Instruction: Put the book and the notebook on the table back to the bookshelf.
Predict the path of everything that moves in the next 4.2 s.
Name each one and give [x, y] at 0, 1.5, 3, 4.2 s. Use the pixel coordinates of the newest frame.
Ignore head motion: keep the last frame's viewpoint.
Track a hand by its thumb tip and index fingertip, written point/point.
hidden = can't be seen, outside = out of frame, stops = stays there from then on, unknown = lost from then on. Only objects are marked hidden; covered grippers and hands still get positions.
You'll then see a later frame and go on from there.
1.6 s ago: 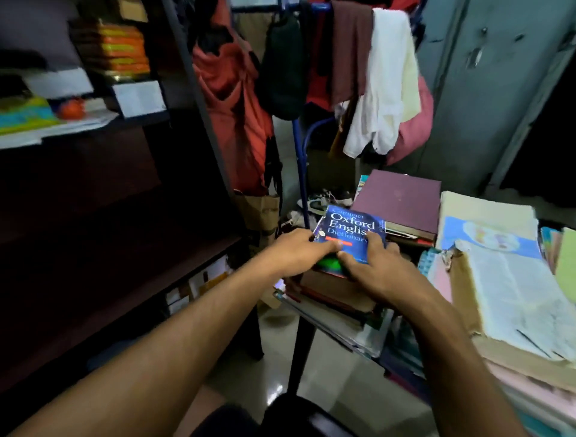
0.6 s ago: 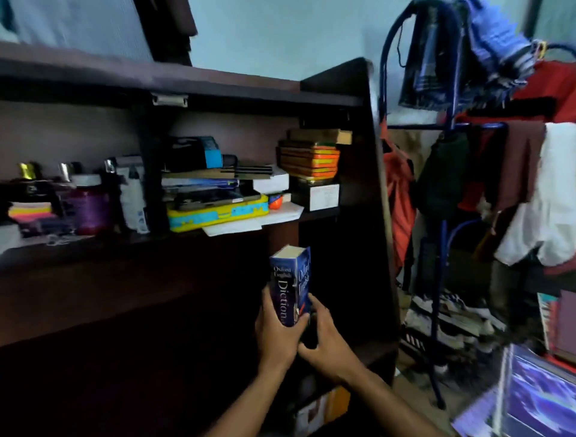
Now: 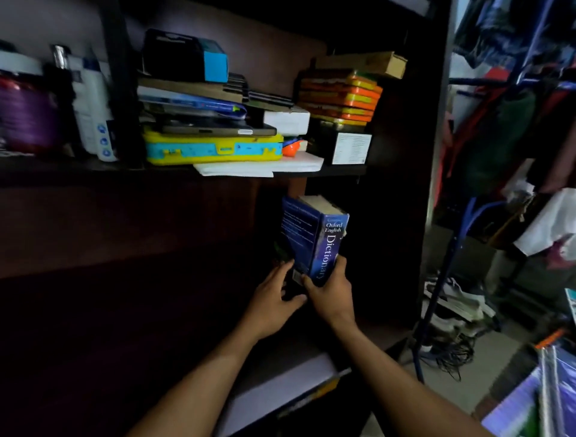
blue Oxford English dictionary: [314, 241] [303, 213] [309, 211] [309, 211]
left hand: [303, 296]/[293, 255] [296, 268]/[291, 241] outside outside
right hand: [302, 278]/[326, 257] [291, 236]/[316, 231] outside outside

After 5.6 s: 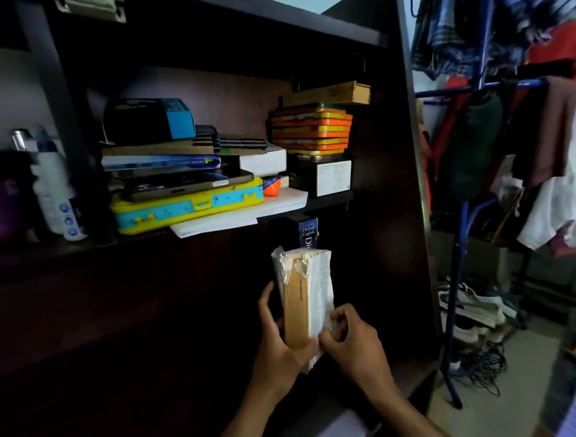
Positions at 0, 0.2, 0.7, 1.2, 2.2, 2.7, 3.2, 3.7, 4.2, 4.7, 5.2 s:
blue Oxford English dictionary: [303, 234] [303, 234] [303, 234] [303, 234] [293, 249] [289, 247] [285, 249] [283, 248] [283, 248] [277, 248] [276, 247]
worn coverless book with tan spine: [304, 302] [322, 300] [315, 295] [327, 293] [346, 279] [318, 246] [316, 249] [315, 250] [305, 244] stops
left hand: [319, 345]/[285, 291] [323, 352]/[313, 315] [317, 335]/[307, 313] [324, 324]/[323, 296] [294, 277]/[275, 250] [295, 267]/[271, 250] [302, 267]/[269, 252] [300, 262]/[264, 247] [301, 262]/[265, 248] [292, 261]/[257, 252] [291, 261]/[256, 249]
right hand: [321, 334]/[330, 321] [322, 334]/[337, 322] [323, 326]/[331, 324] [310, 353]/[330, 294] [339, 311]/[351, 288] [302, 273]/[320, 255] [301, 274]/[317, 255] [305, 275]/[323, 269] [299, 284]/[302, 257] [290, 297]/[295, 257] [288, 299]/[293, 265]

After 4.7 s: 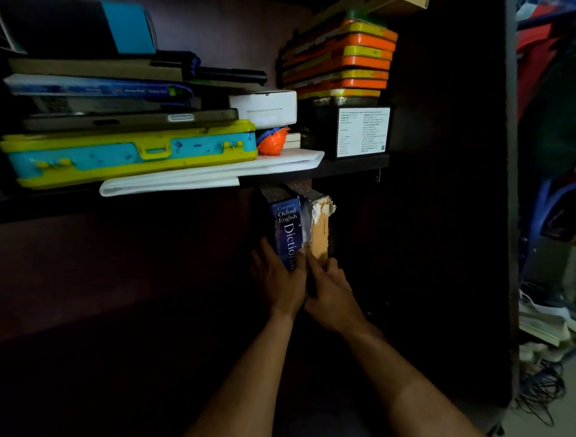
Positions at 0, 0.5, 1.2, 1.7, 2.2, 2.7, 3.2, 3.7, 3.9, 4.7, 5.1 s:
blue Oxford English dictionary: [284, 230] [282, 229] [296, 230] [297, 239] stops
thin Hindi English Malayalam dictionary: hidden hidden hidden hidden hidden hidden hidden hidden hidden [388, 266] [366, 235]
left hand: [301, 248]/[259, 234] [300, 247]/[258, 230] [316, 254]/[270, 231] [382, 320]/[359, 290] unknown
right hand: [297, 292]/[307, 242] [295, 294]/[304, 253] [318, 273]/[321, 267] [397, 340]/[414, 311] unknown

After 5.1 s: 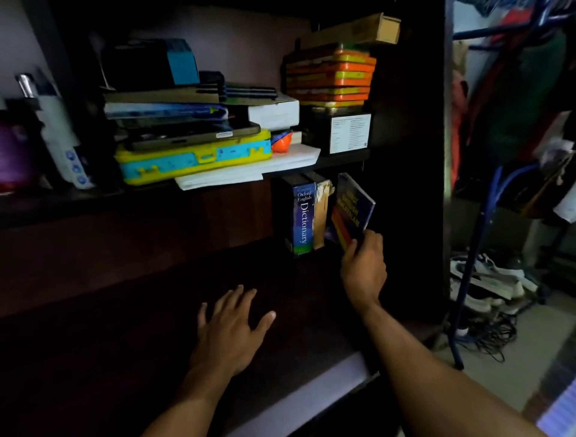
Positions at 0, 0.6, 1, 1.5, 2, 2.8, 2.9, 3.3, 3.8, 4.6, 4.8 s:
thin Hindi English Malayalam dictionary: [352, 212] [336, 216] [344, 211] [338, 214] [335, 207] [330, 207] [332, 212] stops
left hand: [270, 307]/[252, 282] [272, 306]/[253, 283] [272, 305]/[254, 282] [271, 306]/[254, 284] [273, 307]/[256, 284] [272, 307]/[255, 284] [272, 307]/[256, 283] [272, 305]/[256, 284] outside outside outside
right hand: [354, 239]/[359, 234] [344, 245]/[360, 223] [352, 241]/[363, 219] [334, 250]/[350, 220] [313, 260]/[344, 218] [306, 260]/[313, 237] [287, 276]/[283, 250] [288, 275]/[291, 250] outside outside outside

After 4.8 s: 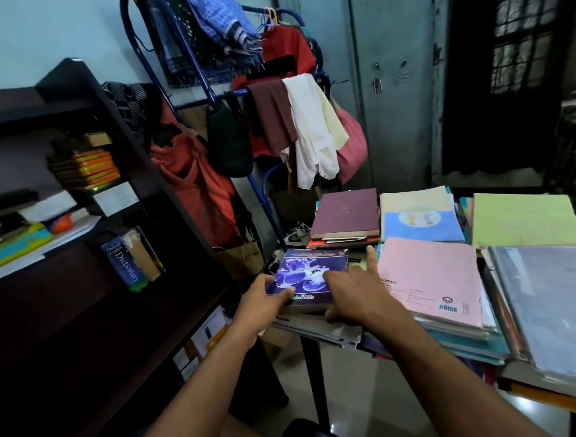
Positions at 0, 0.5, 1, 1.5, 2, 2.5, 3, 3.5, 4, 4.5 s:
purple jellyfish notebook with yellow back: [308, 276] [172, 302] [43, 382] [29, 378] [53, 297] [78, 278] [73, 277] [54, 293] outside outside
purple jellyfish notebook with yellow back: hidden hidden hidden hidden [92, 372] [92, 372] [92, 372] [92, 372] [64, 373] [83, 301]
purple jellyfish notebook with yellow back: hidden hidden hidden hidden [37, 401] [37, 401] [37, 401] [37, 401] [37, 401] [20, 383]
left hand: [294, 284]/[280, 282] [152, 311]/[146, 299] [38, 388]/[28, 374] [25, 378]/[9, 367] [60, 354]/[51, 342] [68, 355]/[63, 348] [68, 353]/[65, 347] [62, 355]/[57, 351] [33, 370]/[21, 364] [6, 350]/[27, 339]
right hand: [323, 309]/[329, 281] [206, 329]/[202, 295] [98, 393]/[92, 376] [92, 373]/[95, 355] [111, 305]/[120, 303] [117, 289]/[130, 285] [119, 286]/[132, 278] [109, 291]/[119, 282] [106, 356]/[77, 343] [99, 321]/[105, 310]

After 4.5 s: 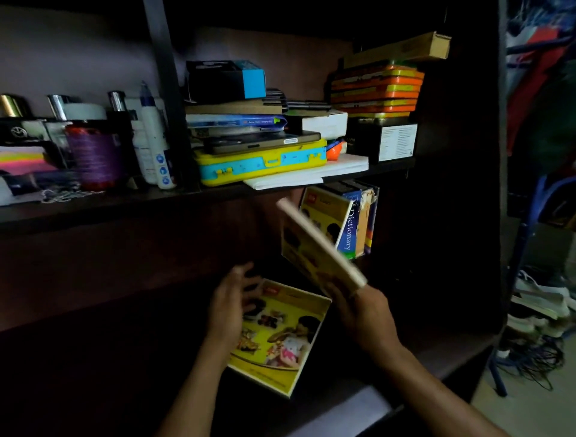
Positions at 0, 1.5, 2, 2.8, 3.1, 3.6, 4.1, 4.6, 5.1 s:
purple jellyfish notebook with yellow back: [326, 214] [326, 214] [326, 214] [334, 222] [337, 224] [346, 227] [359, 245] stops
purple jellyfish notebook with yellow back: [317, 250] [310, 231] [310, 231] [324, 229] [330, 228] [339, 231] [355, 247] stops
purple jellyfish notebook with yellow back: [275, 335] [250, 300] [297, 247] [313, 233] [315, 232] [322, 228] [342, 245] stops
left hand: [243, 267]/[256, 262] [225, 278]/[220, 271] [235, 265]/[219, 253] [314, 286]/[311, 256] [315, 291]/[309, 255] [315, 277]/[309, 250] outside unknown
right hand: [327, 286]/[330, 274] [303, 318]/[280, 284] [317, 272]/[319, 272] [314, 291]/[323, 243] [317, 288]/[331, 241] [325, 286]/[342, 246] outside unknown

